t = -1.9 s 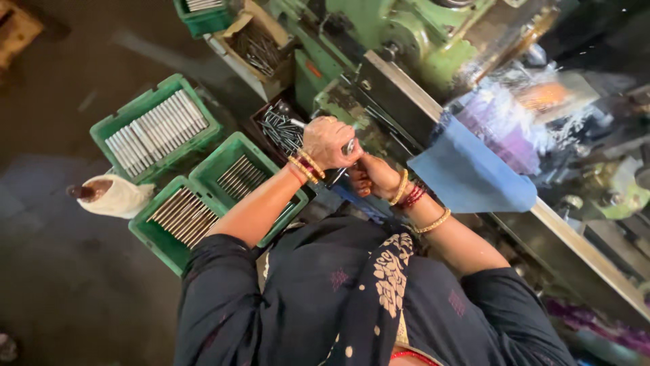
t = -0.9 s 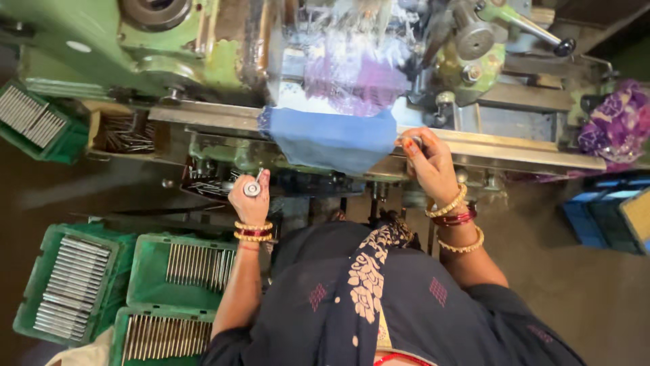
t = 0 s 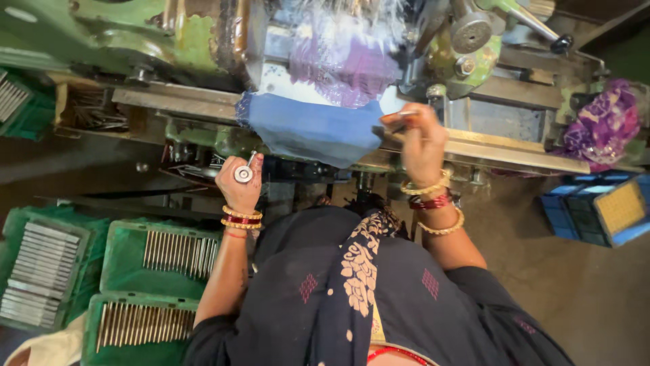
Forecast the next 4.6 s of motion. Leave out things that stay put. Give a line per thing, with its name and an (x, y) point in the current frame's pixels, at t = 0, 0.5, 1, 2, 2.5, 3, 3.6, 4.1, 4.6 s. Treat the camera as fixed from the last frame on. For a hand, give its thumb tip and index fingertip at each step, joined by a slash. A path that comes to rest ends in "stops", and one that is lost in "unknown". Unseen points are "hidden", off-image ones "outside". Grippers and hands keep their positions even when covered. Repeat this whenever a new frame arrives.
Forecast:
round steel ring gauge: (243, 174) (258, 163) (266, 158) hidden hidden hidden hidden hidden hidden
thin steel rod: (404, 115) (419, 108) (438, 109) hidden hidden hidden hidden hidden hidden
steel machine lever with black knob: (536, 27) (536, 27) (542, 19) (549, 10) (544, 8) (540, 11) (543, 13) (543, 12) (525, 18)
left hand: (260, 154)/(246, 172) (275, 145)/(260, 163) (283, 141)/(267, 160) outside outside outside outside outside outside
right hand: (412, 109)/(401, 108) (429, 99)/(422, 100) (460, 92)/(450, 94) (598, 10)/outside (568, 30)/(568, 16) (569, 37)/(569, 22) (567, 39)/(568, 23) (567, 40)/(569, 23) (551, 45)/(551, 39)

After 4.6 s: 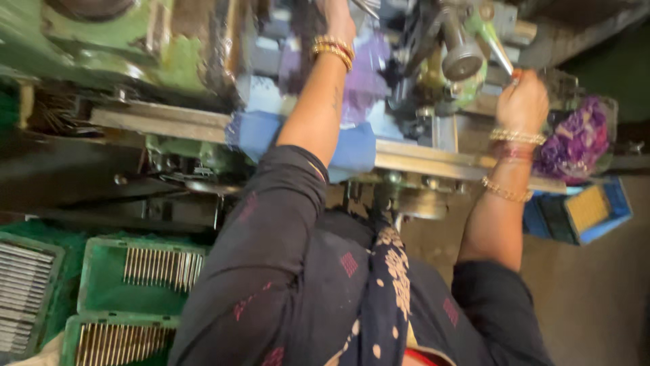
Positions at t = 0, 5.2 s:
right hand: (525, 73)/(525, 66) (177, 116)/(183, 116)

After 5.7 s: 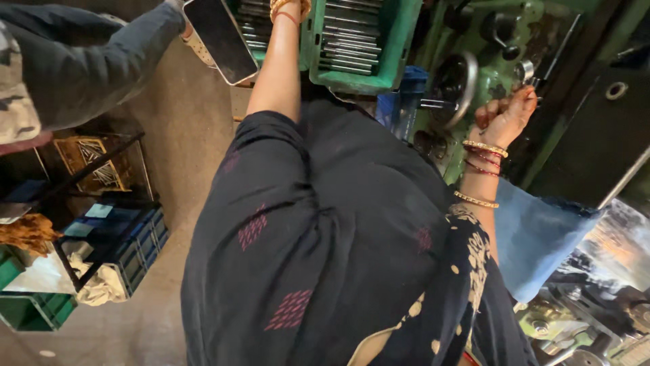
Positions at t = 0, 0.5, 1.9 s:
right hand: (537, 84)/(522, 84) (518, 78)/(503, 83) (478, 180)/(466, 191)

